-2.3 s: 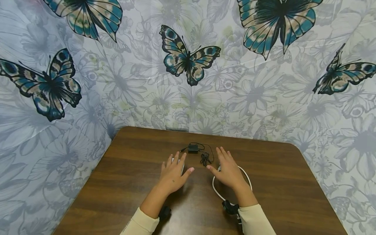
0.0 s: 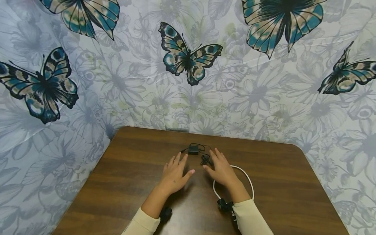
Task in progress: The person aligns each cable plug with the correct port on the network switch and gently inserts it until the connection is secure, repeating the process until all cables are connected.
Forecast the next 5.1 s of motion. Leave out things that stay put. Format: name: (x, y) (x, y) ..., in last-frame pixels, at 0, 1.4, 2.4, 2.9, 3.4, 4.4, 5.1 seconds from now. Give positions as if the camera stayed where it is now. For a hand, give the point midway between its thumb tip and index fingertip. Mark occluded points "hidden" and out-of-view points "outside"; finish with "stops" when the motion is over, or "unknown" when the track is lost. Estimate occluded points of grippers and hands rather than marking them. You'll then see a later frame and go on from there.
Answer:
right hand: (207, 160) (205, 160) (207, 161) (208, 162) (208, 159) (204, 164) (202, 167)

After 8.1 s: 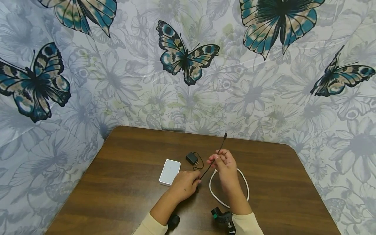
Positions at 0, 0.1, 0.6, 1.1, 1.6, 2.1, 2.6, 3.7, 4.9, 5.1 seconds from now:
left hand: (200, 182) (201, 182) (201, 183) (201, 183) (203, 183) (203, 185) (200, 180) (187, 171) (180, 172) (180, 172)
right hand: (216, 155) (217, 154) (224, 151) stops

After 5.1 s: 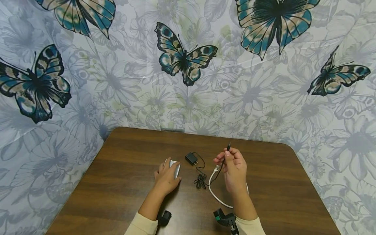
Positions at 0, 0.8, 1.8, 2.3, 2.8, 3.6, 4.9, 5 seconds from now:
white network switch: (175, 170) (175, 172) (176, 177) (177, 177) (178, 176) (178, 176) (181, 174) (182, 175)
left hand: (179, 171) (180, 174) (180, 180) (180, 177) (180, 173) (177, 176) (182, 171) (183, 171)

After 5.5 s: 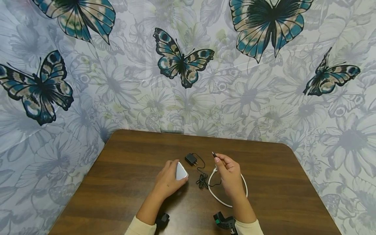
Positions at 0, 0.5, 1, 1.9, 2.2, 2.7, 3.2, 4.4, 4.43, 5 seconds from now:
left hand: (182, 170) (184, 170) (184, 170) (185, 169) (185, 169) (186, 170) (187, 169) (190, 171) stops
right hand: (214, 159) (211, 161) (210, 162) (207, 165) (206, 166) (202, 168) (198, 170) (193, 175) stops

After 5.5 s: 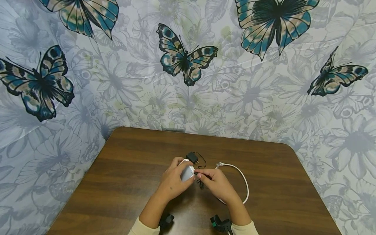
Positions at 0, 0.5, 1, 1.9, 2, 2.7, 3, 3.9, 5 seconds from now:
white network switch: (187, 173) (188, 174) (188, 175) (191, 176) (191, 176) (191, 179) stops
left hand: (194, 172) (195, 174) (196, 175) (198, 177) stops

